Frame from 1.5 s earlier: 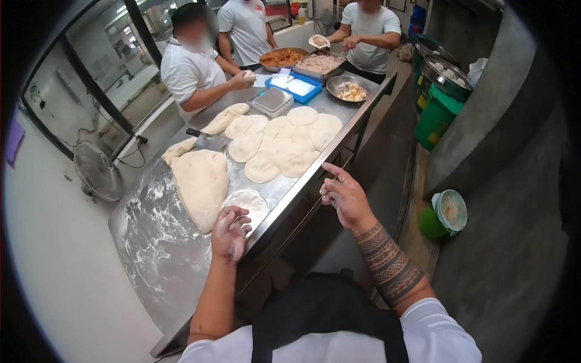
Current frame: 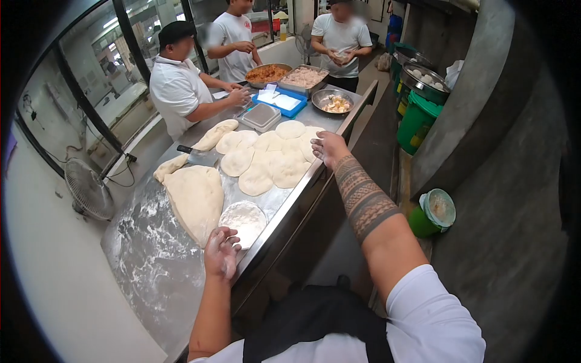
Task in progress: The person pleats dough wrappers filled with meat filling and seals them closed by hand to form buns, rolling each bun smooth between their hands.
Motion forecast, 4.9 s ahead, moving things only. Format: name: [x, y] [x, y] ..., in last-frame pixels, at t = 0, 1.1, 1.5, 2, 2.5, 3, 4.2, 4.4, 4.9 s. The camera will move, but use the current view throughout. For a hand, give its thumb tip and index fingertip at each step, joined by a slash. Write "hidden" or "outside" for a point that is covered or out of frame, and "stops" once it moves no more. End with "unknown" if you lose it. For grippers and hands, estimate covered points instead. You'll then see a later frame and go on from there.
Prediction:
meat-filled dough bun: [336, 120] [336, 120] [336, 120] [336, 120] [336, 120] [336, 120] [332, 121] [324, 99] [327, 167]
left hand: [220, 233]/[225, 230] [222, 230]/[230, 227] [257, 218]/[264, 213] [354, 197]/[358, 194] [386, 191]/[388, 188] [353, 141]/[349, 141] [324, 116]/[326, 120] [301, 96]/[310, 98] [298, 170]/[310, 152]
right hand: [318, 132]/[314, 135] [304, 206]/[303, 190] [345, 201]/[339, 182] [407, 190]/[391, 174] [425, 180]/[411, 176] [381, 113]/[376, 115] [329, 112]/[330, 116] [325, 89]/[322, 94] [377, 150]/[377, 156]

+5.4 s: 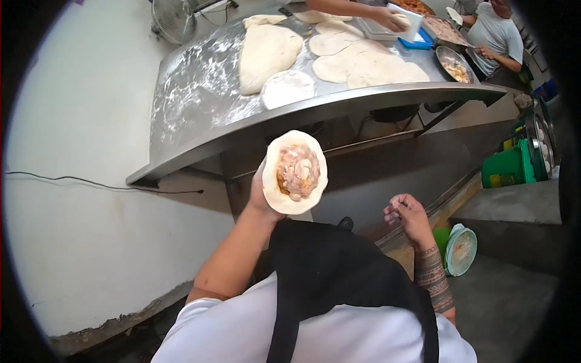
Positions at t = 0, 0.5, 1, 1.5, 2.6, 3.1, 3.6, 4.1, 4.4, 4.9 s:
meat-filled dough bun: [295, 172] [221, 177] [236, 197] [260, 227] [263, 242] [258, 245] [260, 245] [262, 249] [265, 246] [263, 239]
left hand: [270, 150]/[305, 147] [204, 165]/[228, 158] [210, 181]/[234, 175] [234, 206]/[265, 202] [233, 217]/[268, 213] [232, 221]/[261, 220] [237, 226]/[264, 223] [240, 224]/[267, 224] [241, 219]/[272, 226] [238, 211]/[271, 211]
right hand: [395, 202]/[392, 205] [297, 217]/[297, 215] [278, 228]/[278, 229] [301, 234]/[297, 227] [299, 244]/[300, 242] [288, 242]/[289, 244] [287, 243]/[289, 248] [287, 247]/[290, 252] [293, 243]/[294, 246] [290, 235]/[291, 242]

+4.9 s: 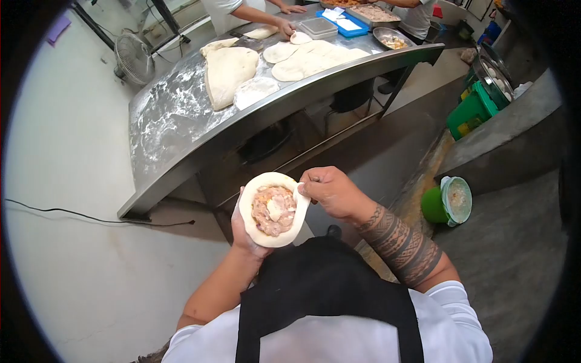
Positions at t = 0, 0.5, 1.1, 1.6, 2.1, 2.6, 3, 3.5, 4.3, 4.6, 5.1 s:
left hand: [242, 188]/[274, 179] [247, 182]/[281, 183] [248, 195]/[270, 182] [247, 193]/[274, 184] [251, 188]/[280, 184] [250, 189]/[274, 182] [250, 183]/[277, 182] [248, 189]/[272, 178] [251, 184]/[284, 181] [248, 186]/[284, 185] [250, 181]/[289, 186]

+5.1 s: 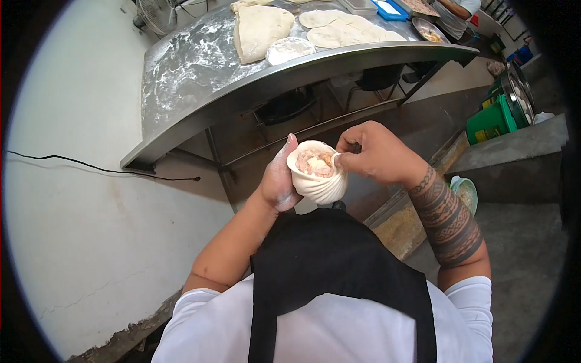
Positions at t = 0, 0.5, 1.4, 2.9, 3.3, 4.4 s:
meat-filled dough bun: [318, 172] [319, 171] [329, 167] [326, 159] [329, 165] [332, 173]
left hand: [286, 134]/[328, 146] [279, 137]/[326, 146] [296, 131]/[337, 143] [282, 136]/[326, 134] [289, 138]/[332, 140] [294, 140]/[338, 145]

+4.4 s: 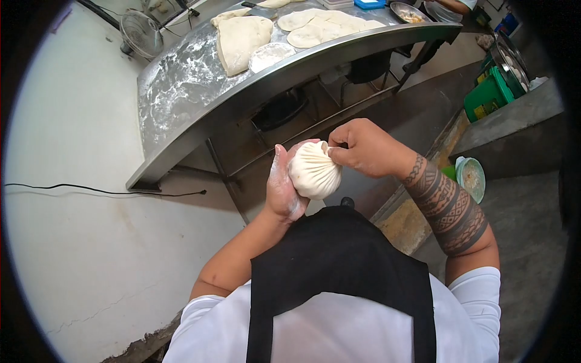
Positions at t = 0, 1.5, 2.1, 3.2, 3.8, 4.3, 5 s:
meat-filled dough bun: [315, 170] [317, 163] [298, 163] [255, 176] [324, 171] [391, 146] [423, 140]
left hand: [274, 143]/[319, 141] [278, 131]/[328, 140] [253, 132]/[307, 129] [225, 134]/[281, 140] [278, 123]/[347, 134] [341, 113]/[394, 111] [374, 109]/[416, 111]
right hand: [331, 155]/[337, 155] [340, 150]/[344, 144] [321, 153]/[325, 146] [269, 187]/[269, 175] [345, 182]/[342, 167] [405, 131]/[407, 116] [445, 147]/[448, 132]

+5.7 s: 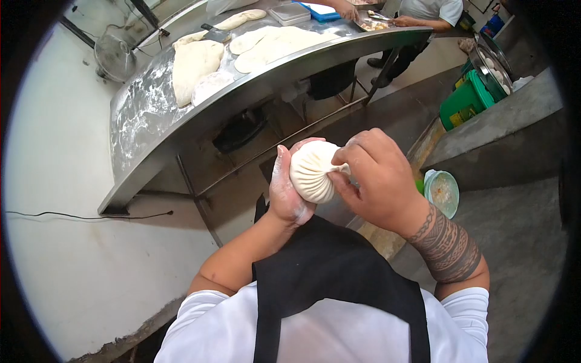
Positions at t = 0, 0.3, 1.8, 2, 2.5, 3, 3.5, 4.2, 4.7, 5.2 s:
meat-filled dough bun: [318, 172] [310, 152] [262, 90] [254, 85] [257, 57] [288, 22] [314, 22] stops
left hand: [273, 145]/[321, 139] [270, 126]/[316, 124] [227, 91]/[246, 91] [223, 88]/[239, 84] [226, 60]/[242, 66] [227, 62]/[234, 66] [232, 75]/[229, 69] [250, 88]/[254, 78] [270, 127]/[282, 119] [307, 168]/[312, 167]
right hand: [341, 175]/[343, 167] [328, 158]/[330, 146] [280, 74]/[267, 77] [270, 68]/[258, 74] [264, 40]/[257, 50] [284, 19]/[287, 16] [310, 26]/[314, 17] [292, 81]/[297, 66] [312, 146]/[311, 134] [345, 192]/[341, 191]

